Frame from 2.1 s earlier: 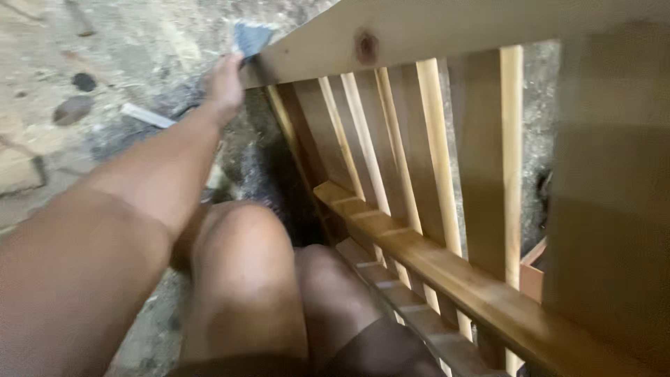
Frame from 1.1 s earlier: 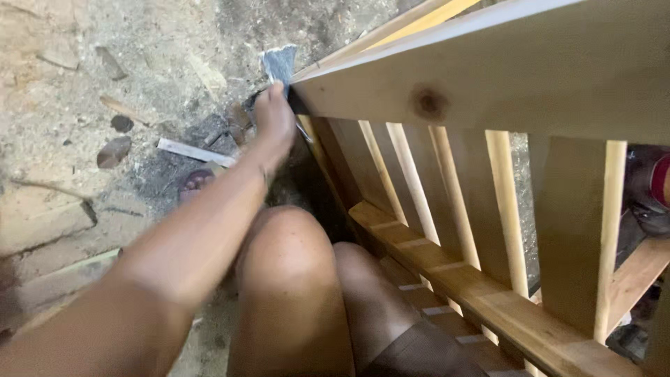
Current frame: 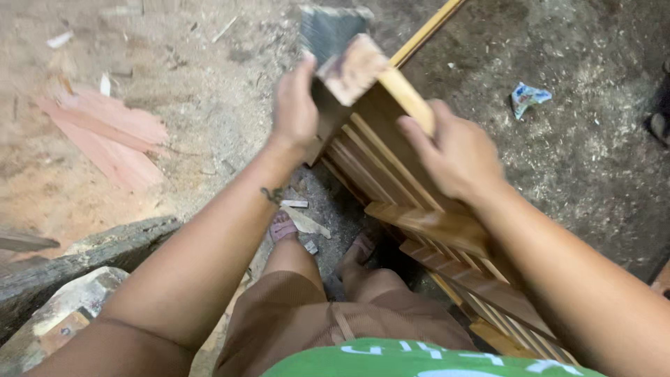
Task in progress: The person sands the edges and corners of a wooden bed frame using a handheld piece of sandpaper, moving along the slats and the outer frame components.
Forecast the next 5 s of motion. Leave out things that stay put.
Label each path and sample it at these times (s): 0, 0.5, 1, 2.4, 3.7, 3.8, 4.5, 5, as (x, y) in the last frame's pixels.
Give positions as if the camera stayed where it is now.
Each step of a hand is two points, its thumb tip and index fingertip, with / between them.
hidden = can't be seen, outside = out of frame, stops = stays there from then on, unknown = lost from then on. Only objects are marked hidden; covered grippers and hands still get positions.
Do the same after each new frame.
dark gray sandpaper sheet: (330, 40) (305, 42) (541, 75) (428, 120) (373, 188) (375, 185) (387, 135) (440, 217)
left hand: (306, 72)/(329, 85) (293, 52)/(307, 63) (521, 50)/(496, 70) (361, 46)/(339, 61) (431, 69)/(431, 60) (426, 69)/(428, 62) (428, 72)/(430, 67) (437, 79)/(425, 74)
right hand: (405, 124)/(427, 126) (387, 116)/(406, 110) (549, 100)/(524, 104) (436, 150)/(424, 124) (388, 157)/(385, 155) (395, 166)/(389, 173) (380, 131)/(374, 150) (439, 214)/(434, 219)

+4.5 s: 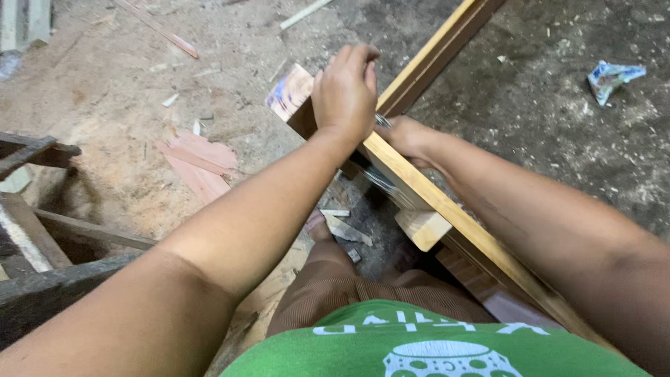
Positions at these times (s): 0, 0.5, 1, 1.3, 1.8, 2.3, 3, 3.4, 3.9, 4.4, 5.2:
dark gray sandpaper sheet: (382, 131) (473, 209) (476, 221) (468, 218) (435, 155) (381, 192) (380, 178) (380, 182) (382, 189) (395, 194) (534, 287)
left hand: (373, 64)/(375, 58) (385, 69)/(373, 66) (382, 68)/(376, 71) (378, 69)/(372, 71) (379, 67)/(374, 68) (377, 67)/(369, 69) (377, 63)/(368, 70) (381, 58)/(372, 62) (378, 60)/(368, 69) stops
right hand: (369, 129)/(373, 148) (469, 206)/(470, 212) (467, 223)/(459, 227) (468, 231)/(463, 235) (430, 146)/(432, 150) (381, 155)/(378, 158) (376, 138)/(372, 148) (376, 132)/(371, 145) (384, 155)/(374, 160) (399, 162)/(390, 164) (548, 342)/(538, 278)

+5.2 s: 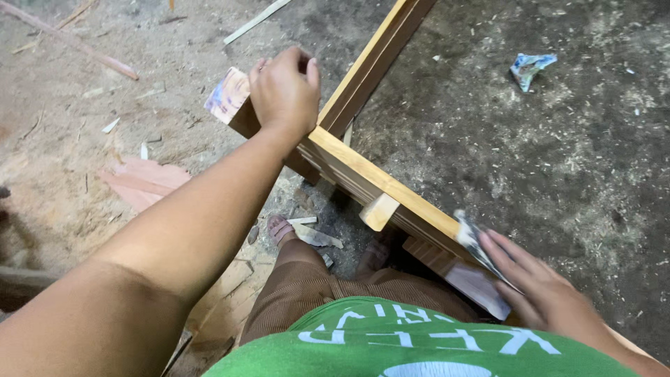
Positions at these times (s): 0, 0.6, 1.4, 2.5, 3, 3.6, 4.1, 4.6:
dark gray sandpaper sheet: (477, 249) (470, 227) (463, 219) (467, 237) (491, 242) (423, 188) (450, 211) (459, 221)
left hand: (313, 61)/(308, 71) (317, 53)/(306, 64) (327, 54)/(313, 68) (394, 96)/(375, 93) (399, 100)/(370, 105) (402, 97)/(373, 103) (399, 95)/(371, 106) (400, 98)/(371, 110)
right hand: (496, 296)/(479, 241) (471, 268)/(455, 219) (451, 258)/(431, 213) (454, 268)/(451, 213) (473, 268)/(461, 219) (425, 223)/(412, 181) (441, 240)/(432, 192) (452, 248)/(438, 201)

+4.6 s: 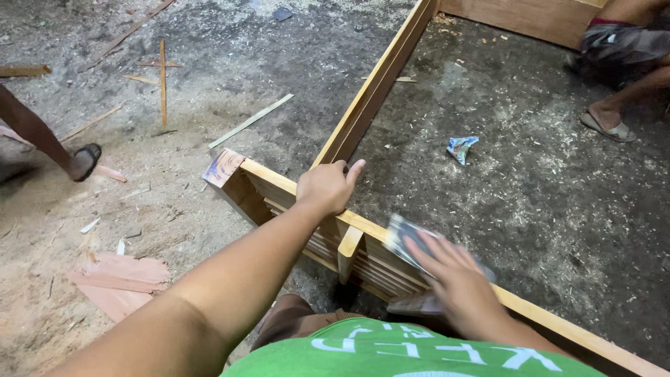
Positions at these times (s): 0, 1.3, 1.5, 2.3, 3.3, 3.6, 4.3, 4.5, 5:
dark gray sandpaper sheet: (424, 249) (428, 251) (430, 242) (428, 251) (466, 278) (444, 254) (440, 249) (422, 238) (428, 244)
left hand: (360, 163)/(340, 177) (361, 157)/(344, 173) (360, 156)/(344, 170) (359, 157)/(343, 167) (361, 158)/(352, 152) (361, 158)/(350, 153) (361, 155)/(349, 156) stops
right hand: (424, 275)/(404, 236) (434, 277)/(412, 239) (422, 266)/(404, 228) (418, 274)/(397, 237) (449, 310)/(430, 269) (431, 282)/(412, 245) (426, 278)/(407, 239) (413, 262)/(393, 227) (418, 274)/(395, 235)

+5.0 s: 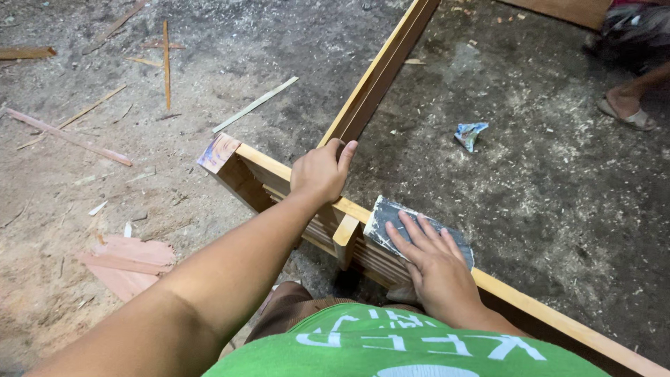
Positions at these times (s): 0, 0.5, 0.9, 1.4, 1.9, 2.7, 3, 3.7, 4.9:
dark gray sandpaper sheet: (418, 234) (413, 236) (412, 233) (426, 242) (407, 234) (474, 201) (457, 216) (444, 215) (495, 239)
left hand: (354, 143)/(341, 148) (354, 143)/(339, 149) (354, 143)/(340, 149) (353, 144)/(340, 147) (353, 147)/(340, 152) (359, 150)/(346, 159) (416, 221)/(382, 213) (414, 219)/(387, 191) (372, 170)/(368, 158)
right hand: (407, 263)/(384, 224) (405, 262)/(383, 224) (406, 263)/(382, 225) (425, 274)/(396, 236) (401, 260)/(380, 225) (489, 214)/(489, 193) (472, 232)/(474, 212) (459, 235)/(455, 212) (521, 230)/(535, 199)

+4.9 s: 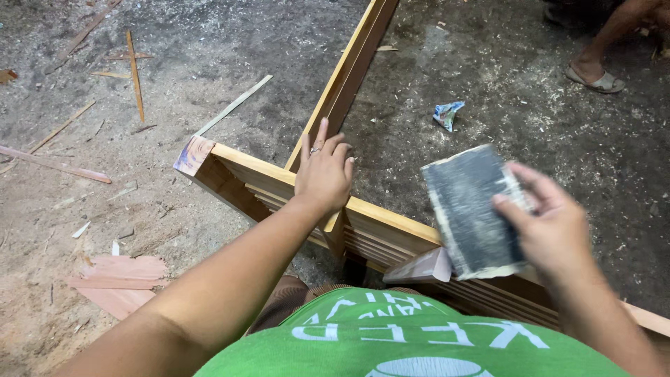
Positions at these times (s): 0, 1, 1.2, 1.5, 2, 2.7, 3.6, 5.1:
dark gray sandpaper sheet: (474, 213) (485, 235) (487, 235) (439, 214) (408, 206) (565, 295) (544, 288) (563, 292)
left hand: (351, 159)/(346, 148) (392, 140)/(423, 120) (389, 132)/(430, 122) (391, 128)/(411, 129) (407, 186)/(407, 186) (371, 187)/(353, 194) stops
right hand: (497, 201)/(507, 170) (439, 201)/(416, 191) (440, 191)/(417, 185) (450, 161)/(439, 173) (389, 235)/(405, 174) (528, 292)/(533, 251) (480, 282)/(514, 242) (530, 312)/(536, 247)

